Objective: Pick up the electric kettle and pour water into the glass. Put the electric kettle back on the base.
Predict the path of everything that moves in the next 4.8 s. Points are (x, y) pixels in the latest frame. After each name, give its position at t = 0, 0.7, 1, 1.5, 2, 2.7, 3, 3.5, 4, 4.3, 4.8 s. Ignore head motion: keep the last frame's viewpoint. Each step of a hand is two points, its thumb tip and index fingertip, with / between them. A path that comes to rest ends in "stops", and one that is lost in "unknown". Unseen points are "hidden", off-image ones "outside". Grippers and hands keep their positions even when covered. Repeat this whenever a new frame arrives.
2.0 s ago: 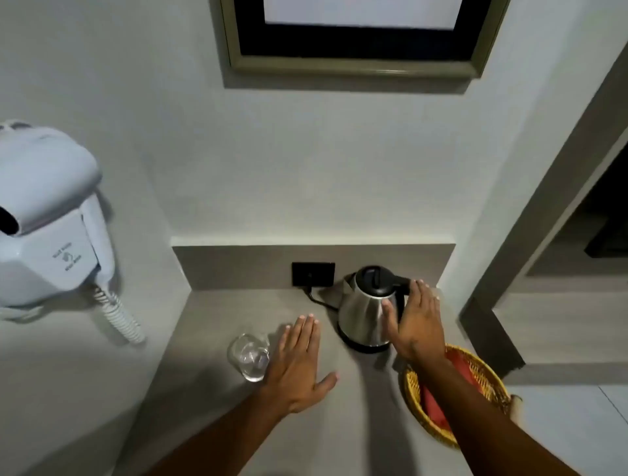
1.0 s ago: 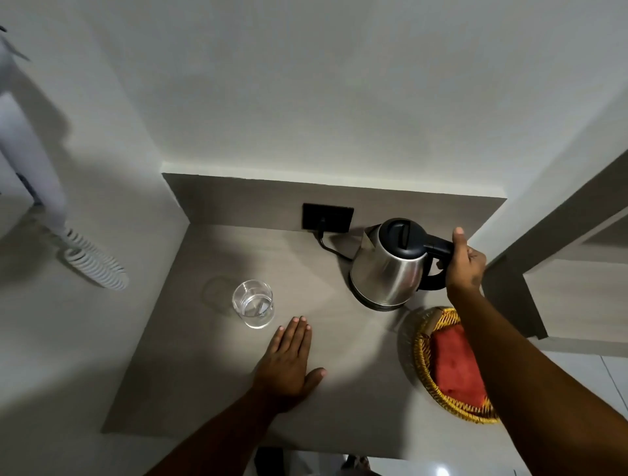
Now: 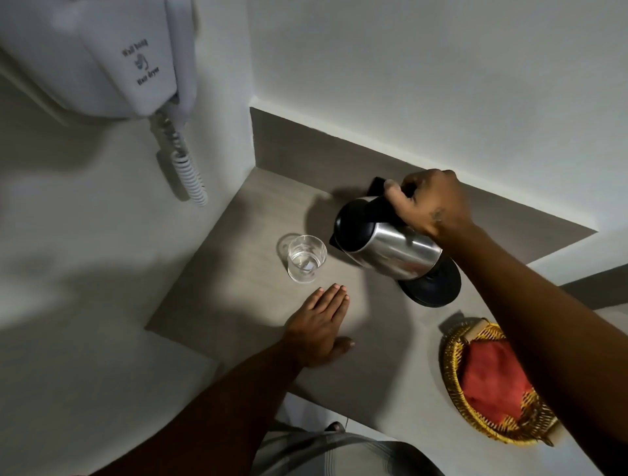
stainless steel electric kettle: (386, 238) (361, 233) (358, 232) (358, 226) (364, 221) (366, 221) (366, 221) (365, 223) (365, 236) (400, 235) (460, 246)
right hand: (390, 179)/(403, 205) (329, 183)/(363, 198) (319, 183)/(355, 196) (315, 181)/(353, 190) (320, 175)/(359, 184) (321, 172)/(360, 181) (321, 173)/(359, 181) (323, 173)/(361, 183) (363, 174)/(383, 201) (469, 199)/(458, 221) (539, 242)/(523, 259)

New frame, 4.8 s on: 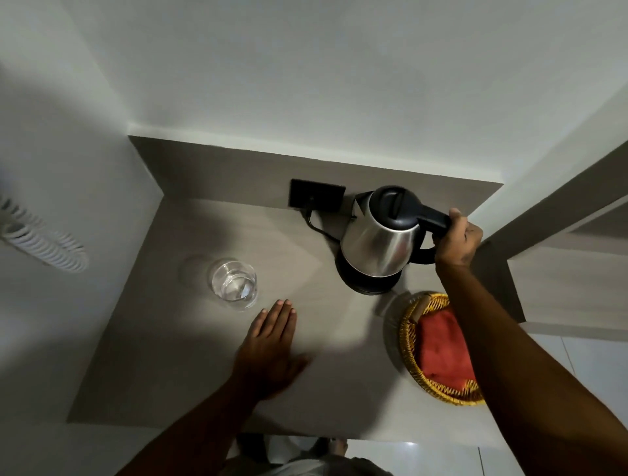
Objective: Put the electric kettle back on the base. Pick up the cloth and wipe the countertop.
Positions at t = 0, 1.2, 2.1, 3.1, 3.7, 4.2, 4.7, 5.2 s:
stainless steel electric kettle: (384, 233) (382, 247) stops
clear drinking glass: (235, 284) (235, 284) (235, 289) (236, 285) (230, 258) (219, 246) (216, 256) (230, 278)
red cloth: (446, 348) (446, 348) (441, 330) (311, 345) (289, 329) (308, 287) (268, 308) (331, 334)
left hand: (308, 353)/(289, 313) (305, 352)/(290, 312) (259, 322)/(227, 290) (256, 304)/(225, 276) (249, 277)/(217, 245) (239, 268)/(205, 232) (235, 279)/(201, 243) (247, 303)/(223, 264)
right hand: (452, 211)/(442, 231) (470, 234)/(446, 237) (414, 329)/(447, 314) (296, 369)/(312, 331) (244, 353)/(240, 324) (277, 288)/(280, 266) (233, 316)/(233, 290) (293, 338)/(298, 310)

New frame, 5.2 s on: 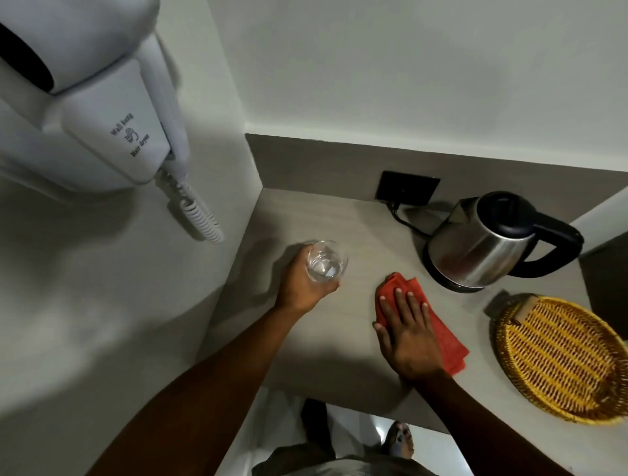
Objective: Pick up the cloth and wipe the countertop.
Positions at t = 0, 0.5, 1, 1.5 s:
red cloth: (422, 324) (423, 323) (492, 343) (605, 356)
left hand: (340, 286)/(319, 249) (342, 291)/(320, 254) (338, 298)/(325, 272) (335, 329)/(313, 293)
right hand: (380, 324)/(385, 299) (382, 320)/(385, 295) (515, 319)/(503, 305) (553, 335)/(560, 312)

